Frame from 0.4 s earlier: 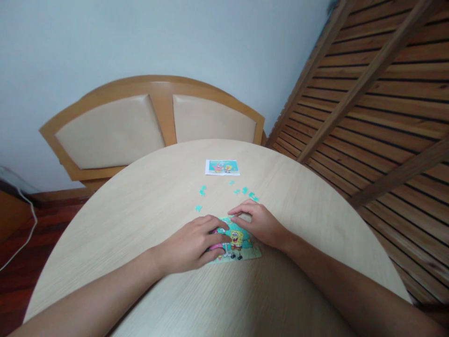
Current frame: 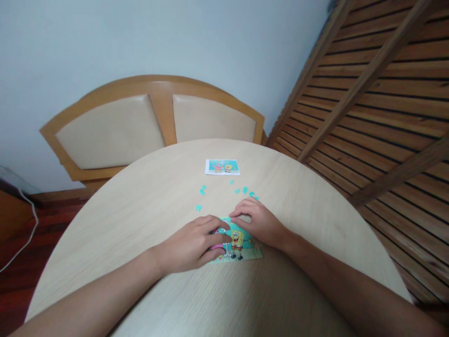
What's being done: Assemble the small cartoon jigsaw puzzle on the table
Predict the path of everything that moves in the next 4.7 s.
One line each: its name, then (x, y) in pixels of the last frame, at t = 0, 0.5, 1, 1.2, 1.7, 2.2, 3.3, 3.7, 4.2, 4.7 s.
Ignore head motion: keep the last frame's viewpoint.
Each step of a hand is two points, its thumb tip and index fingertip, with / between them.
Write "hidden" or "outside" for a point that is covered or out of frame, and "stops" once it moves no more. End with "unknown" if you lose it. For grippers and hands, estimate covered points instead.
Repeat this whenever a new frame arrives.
small turquoise puzzle piece: hidden hidden (248, 208) (248, 208) (245, 211) (244, 213) (237, 219) (237, 219) (237, 219) hidden
small turquoise puzzle piece: (238, 191) (238, 191) (238, 191) (238, 191) (238, 191) (238, 191) (238, 191) (238, 191) (238, 197) (244, 213)
left hand: (226, 251)/(234, 243) (223, 242)/(229, 236) (197, 209)/(199, 207) (202, 210)/(204, 207) (218, 250)/(231, 234) (218, 251)/(231, 233) (217, 251)/(231, 233) (218, 251)/(231, 233) (218, 250)/(230, 233) (217, 247)/(230, 231)
right hand: (231, 219)/(229, 219) (235, 216)/(234, 217) (252, 207)/(246, 204) (251, 209)/(246, 206) (249, 209)/(242, 209) (249, 213)/(245, 212) (238, 219)/(236, 220) (240, 212)/(236, 210) (245, 208)/(235, 201) (244, 216)/(239, 210)

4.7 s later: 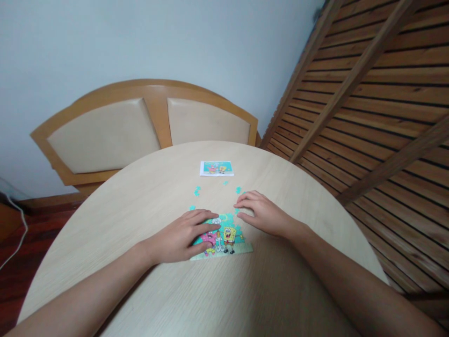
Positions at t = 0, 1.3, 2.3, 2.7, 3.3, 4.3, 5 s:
partly assembled cartoon jigsaw puzzle: (220, 235) (219, 235) (219, 235) (219, 234) (233, 244) (235, 245) (236, 242)
small turquoise puzzle piece: (237, 212) (238, 215) (238, 219) (236, 217) (228, 220) (214, 223) (215, 225)
left hand: (212, 246)/(224, 230) (211, 244)/(224, 229) (211, 244)/(224, 229) (208, 234)/(221, 218) (210, 242)/(219, 221) (212, 219)/(216, 220) (213, 228)/(220, 231)
right hand: (238, 215)/(233, 209) (237, 217)/(239, 214) (237, 221)/(239, 220) (239, 214)/(235, 217) (231, 217)/(226, 216) (221, 240)/(219, 221) (221, 253)/(216, 231)

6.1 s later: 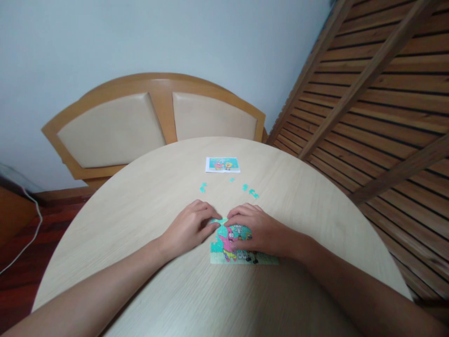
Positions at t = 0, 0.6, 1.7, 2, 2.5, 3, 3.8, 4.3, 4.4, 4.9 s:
small turquoise puzzle piece: (203, 189) (199, 203) (208, 213) (212, 222) (215, 227) stops
left hand: (219, 224)/(222, 221) (207, 206)/(212, 196) (207, 217)/(211, 209) (214, 226)/(217, 219) (216, 229)/(219, 224) (221, 229)/(220, 236) (218, 230)/(220, 232) (189, 203)/(195, 197) (188, 204)/(194, 198) (194, 205)/(197, 204)
right hand: (229, 251)/(224, 229) (230, 246)/(223, 231) (232, 242)/(225, 227) (232, 240)/(225, 225) (232, 239)/(225, 225) (231, 239)/(225, 225) (231, 239)/(225, 224) (229, 249)/(219, 229) (228, 263)/(216, 235) (231, 270)/(214, 237)

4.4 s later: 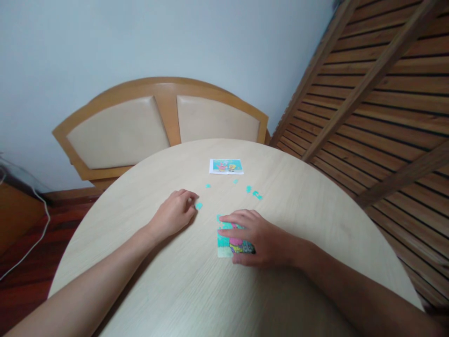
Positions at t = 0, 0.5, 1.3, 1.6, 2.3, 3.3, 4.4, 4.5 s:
small turquoise puzzle piece: (208, 186) (208, 186) (209, 189) (209, 195) (211, 209) (220, 221) (219, 218) hidden
left hand: (192, 205)/(198, 200) (198, 206)/(201, 205) (210, 209)/(212, 191) (210, 208)/(213, 205) (210, 209)/(213, 204) (220, 224)/(223, 216) (203, 208)/(203, 207) (202, 208)/(203, 209)
right hand: (233, 264)/(220, 236) (235, 271)/(218, 238) (233, 246)/(222, 227) (234, 241)/(225, 224) (235, 238)/(227, 225) (235, 238)/(226, 224) (237, 259)/(224, 229) (237, 266)/(222, 234)

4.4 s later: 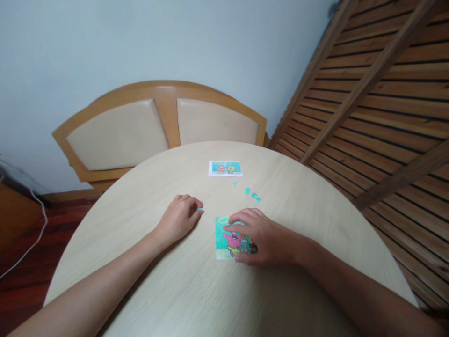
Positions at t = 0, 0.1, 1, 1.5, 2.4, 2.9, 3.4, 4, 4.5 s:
partly assembled cartoon jigsaw puzzle: (246, 237) (242, 240) (229, 246) (216, 233) stops
small turquoise puzzle piece: (200, 208) (202, 208) (221, 208) stops
small turquoise puzzle piece: (254, 196) (254, 196) hidden hidden (242, 210) (241, 217) (242, 225) (242, 230) (243, 231)
small turquoise puzzle piece: (248, 189) (248, 189) (243, 192) (237, 199) stops
left hand: (202, 210)/(202, 209) (201, 210)/(202, 211) (226, 246)/(233, 220) (213, 241)/(224, 225) (217, 252)/(230, 234) (217, 252)/(229, 233) (216, 251)/(229, 233) (225, 278)/(241, 248) (225, 279)/(242, 248)
right hand: (236, 262)/(223, 231) (236, 268)/(220, 236) (244, 211)/(238, 197) (248, 205)/(245, 200) (244, 216)/(242, 203) (250, 216)/(237, 219) (245, 224)/(241, 223) (243, 229)/(241, 229) (243, 226)/(240, 231)

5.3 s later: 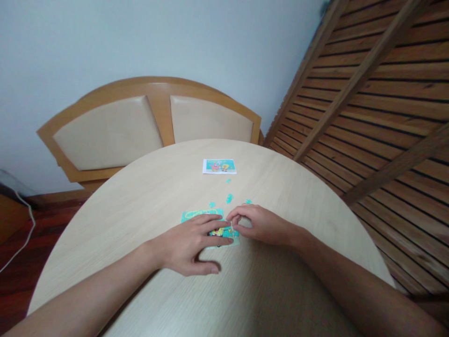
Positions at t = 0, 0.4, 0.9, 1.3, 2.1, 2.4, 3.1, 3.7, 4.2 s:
small turquoise puzzle piece: (212, 204) (212, 204) (212, 204) (209, 204) (203, 199) stops
small turquoise puzzle piece: (248, 201) (248, 201) (248, 201) (248, 201) (239, 213) (238, 216) (232, 220) (232, 224) (233, 224)
left hand: (219, 275)/(237, 243) (219, 275)/(237, 243) (218, 267)/(233, 240) (211, 218)/(214, 208) (216, 245)/(225, 225) stops
right hand: (234, 225)/(227, 224) (232, 230)/(225, 219) (233, 225)/(232, 225) (254, 203)/(249, 198) (239, 216)/(231, 209) (239, 218)/(234, 212) (233, 219)/(231, 219) (233, 223)/(233, 225) (229, 218)/(224, 202)

